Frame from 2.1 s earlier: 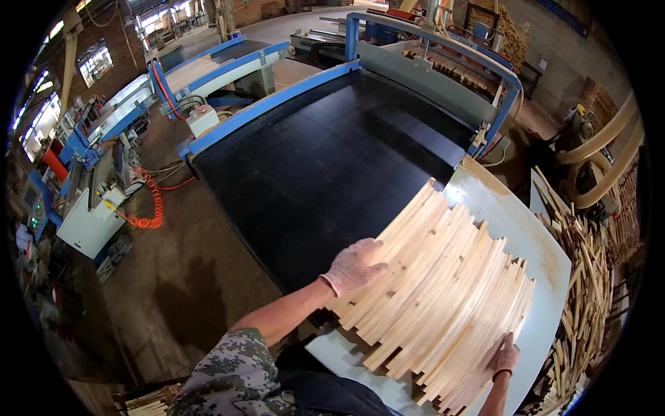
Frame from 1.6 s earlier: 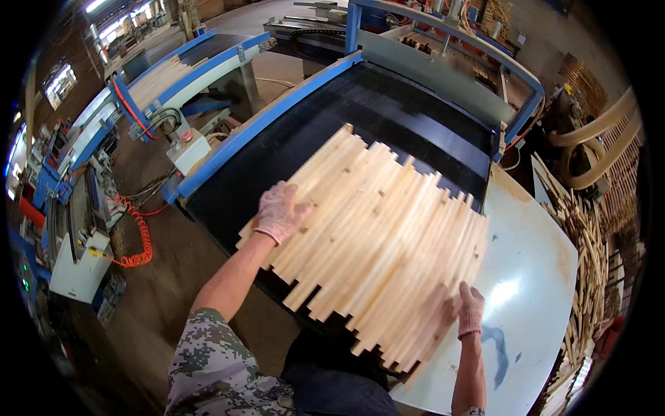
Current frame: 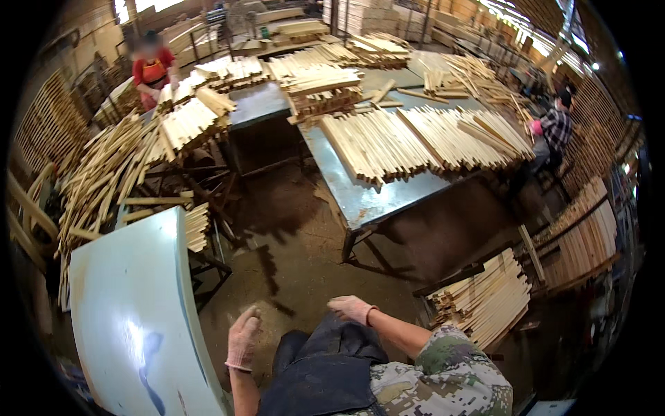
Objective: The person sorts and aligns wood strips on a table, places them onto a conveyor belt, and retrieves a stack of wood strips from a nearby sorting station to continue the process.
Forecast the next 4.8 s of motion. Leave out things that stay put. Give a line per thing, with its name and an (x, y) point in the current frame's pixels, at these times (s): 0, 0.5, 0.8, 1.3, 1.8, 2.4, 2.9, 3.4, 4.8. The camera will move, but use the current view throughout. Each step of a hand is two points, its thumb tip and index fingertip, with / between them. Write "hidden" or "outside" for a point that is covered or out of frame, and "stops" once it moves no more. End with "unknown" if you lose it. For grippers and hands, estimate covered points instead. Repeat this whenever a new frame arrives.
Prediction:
single wood strip: hidden hidden hidden hidden hidden (398, 152) (408, 137) (443, 168) (329, 192)
batch of pale wood strips: (372, 144) (372, 144) (372, 144) (372, 144) (372, 144) (368, 151) (363, 155) (366, 149) (366, 149)
left hand: (255, 320)/(256, 309) (271, 252)/(273, 254) (298, 211)/(296, 213) (316, 212)/(312, 217) (338, 177)/(327, 175) (336, 180)/(328, 178) (332, 172)/(321, 167) (406, 171)/(400, 156) (337, 196)/(335, 195)
right hand: (330, 303)/(329, 307) (387, 319)/(387, 325) (399, 275)/(403, 275) (415, 185)/(427, 189) (428, 174)/(435, 172) (413, 190)/(422, 184) (424, 167)/(430, 153) (480, 155)/(493, 137) (348, 244)/(354, 230)

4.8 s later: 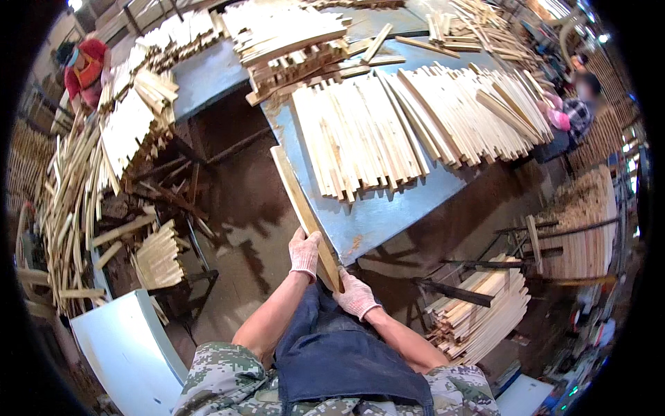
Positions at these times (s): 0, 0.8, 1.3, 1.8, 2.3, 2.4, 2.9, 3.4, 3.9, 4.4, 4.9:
single wood strip: (306, 216) (331, 237) (341, 233) (340, 234) (341, 235) (342, 236) (335, 232) (387, 229) (523, 321) (499, 339) (500, 337)
left hand: (317, 233)/(316, 226) (313, 181)/(312, 183) (318, 173)/(318, 184) (320, 176)/(318, 180) (323, 180)/(321, 178) (323, 181)/(321, 178) (323, 199)/(317, 197) (349, 231)/(347, 225) (338, 287)/(334, 290) (336, 287)/(333, 289) (344, 288)/(339, 288)
right hand: (337, 293)/(343, 267) (351, 304)/(349, 290) (353, 305)/(356, 297) (354, 304)/(354, 299) (353, 304)/(354, 300) (354, 304)/(353, 300) (360, 311)/(356, 297) (358, 311)/(359, 299) (471, 340)/(469, 338) (465, 363)/(463, 365) (472, 359)/(468, 360)

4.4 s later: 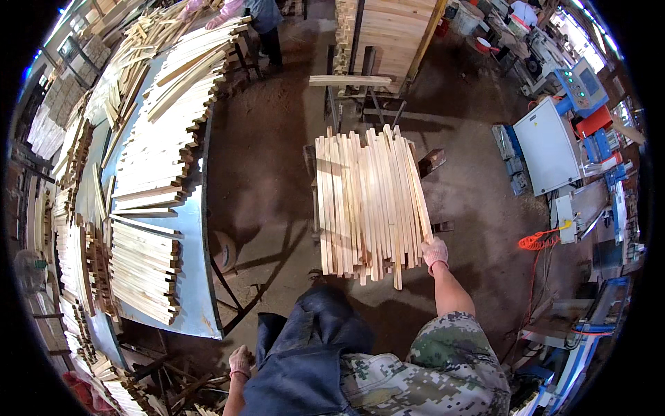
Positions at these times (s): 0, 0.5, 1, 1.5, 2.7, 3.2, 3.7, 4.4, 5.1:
batch of pale wood strips: (143, 270) (143, 270) (143, 270) (143, 270) (144, 273) (158, 300) (162, 300) (169, 348) outside
left hand: (245, 347)/(247, 349) (246, 344)/(249, 344) (250, 357)/(254, 357) (206, 350)/(211, 350) (157, 312)/(159, 329) (176, 338)/(182, 335) (176, 334)/(181, 331) (186, 379)/(189, 378) outside
right hand: (424, 241)/(428, 241) (419, 238)/(422, 237) (379, 311)/(382, 311) (209, 245)/(215, 230) (157, 224)/(162, 210) (163, 255)/(169, 245) (168, 255)/(175, 252) (163, 284)/(172, 281) outside

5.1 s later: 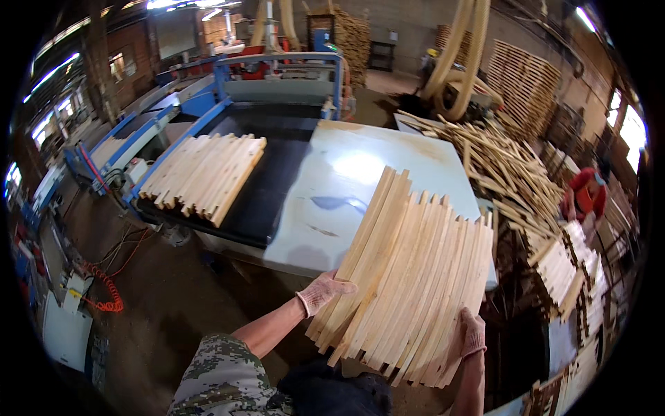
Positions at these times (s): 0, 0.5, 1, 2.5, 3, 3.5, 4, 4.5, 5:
batch of pale wood strips: (204, 175) (204, 175) (204, 175) (204, 175) (202, 186) (246, 120) stops
batch of pale wood strips: (407, 279) (357, 240) (316, 202) (345, 206) (356, 189) stops
left hand: (355, 288)/(356, 276) (312, 232)/(307, 229) (278, 198)/(256, 192) (310, 209)/(308, 212) (157, 189)/(149, 184) (135, 180)/(129, 172) (162, 186)/(169, 187) (221, 247)/(231, 257) (275, 291)/(284, 298)
right hand: (465, 310)/(460, 314) (410, 248)/(412, 250) (355, 205)/(361, 205) (379, 211)/(394, 201) (301, 195)/(314, 187) (298, 195)/(311, 189) (299, 180)/(312, 181) (259, 231)/(266, 224) (328, 377)/(331, 380)

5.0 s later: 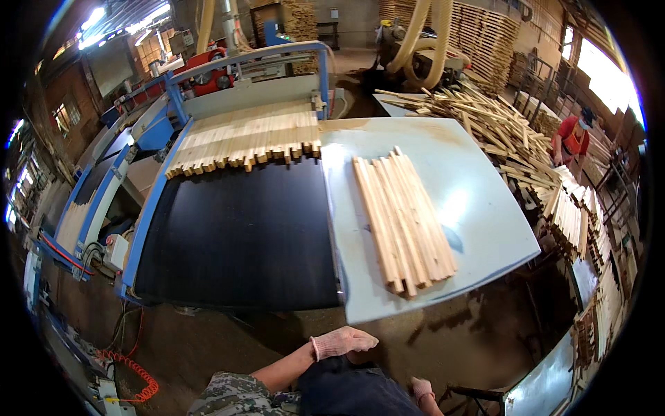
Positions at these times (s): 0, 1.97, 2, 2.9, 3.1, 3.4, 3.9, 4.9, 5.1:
bunch of darker wood slats: hidden (592, 238) (592, 238) (587, 231) (582, 233) (581, 236) (587, 232) (577, 245) (577, 245)
left hand: (370, 345)/(376, 344) (549, 280)/(543, 286) (550, 280)/(545, 285) (543, 218)/(535, 212) stops
right hand: (409, 383)/(412, 383) (500, 359)/(497, 360) (503, 357)/(501, 358) (567, 270)/(569, 274) (564, 270)/(567, 273) (563, 269)/(565, 273) (569, 261)/(572, 259) (565, 261)/(561, 265) (570, 249)/(571, 249)

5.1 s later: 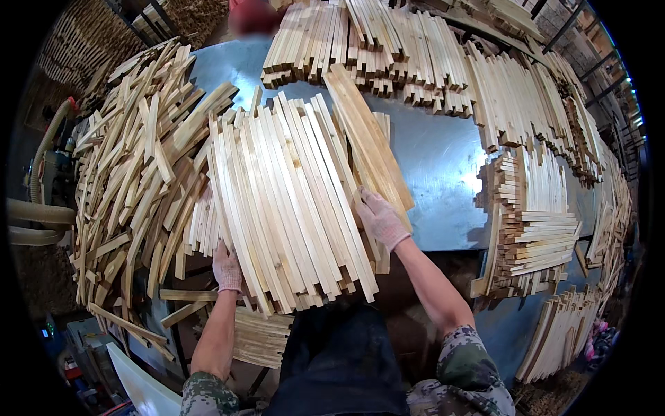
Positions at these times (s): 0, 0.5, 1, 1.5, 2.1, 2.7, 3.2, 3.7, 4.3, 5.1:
stack of pale wood strips: (291, 203) (290, 200) (289, 208) (303, 270) (300, 273) (283, 341) outside outside outside outside
left hand: (235, 242)/(229, 239) (236, 244)/(231, 240) (236, 253)/(232, 246) (261, 313)/(256, 306) (275, 302)/(278, 298) (288, 346)/(288, 335) outside outside outside outside
right hand: (357, 212)/(360, 192) (352, 205)/(359, 192) (351, 206)/(363, 194) (382, 273)/(384, 261) (384, 252)/(378, 260) (392, 259)/(381, 260) (265, 330)/(269, 325) (263, 409)/(251, 408) outside/(210, 409) outside

